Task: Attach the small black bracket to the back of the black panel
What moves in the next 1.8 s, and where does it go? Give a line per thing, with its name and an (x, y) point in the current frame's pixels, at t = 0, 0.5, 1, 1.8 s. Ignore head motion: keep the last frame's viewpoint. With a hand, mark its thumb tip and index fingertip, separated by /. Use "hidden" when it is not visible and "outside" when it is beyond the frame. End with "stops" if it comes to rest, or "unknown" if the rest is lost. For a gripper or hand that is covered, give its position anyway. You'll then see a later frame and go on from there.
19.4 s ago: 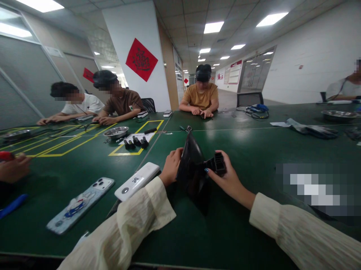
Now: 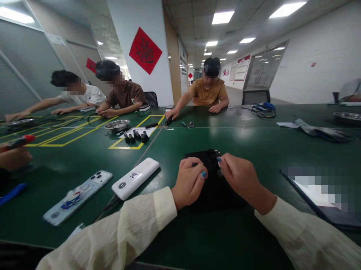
left hand: (204, 174)/(206, 182) (205, 171)/(204, 193) (207, 172)/(203, 189) (184, 155)/(185, 161)
right hand: (219, 159)/(221, 168) (205, 183)/(207, 182) (206, 184)/(211, 173) (212, 165)/(212, 151)

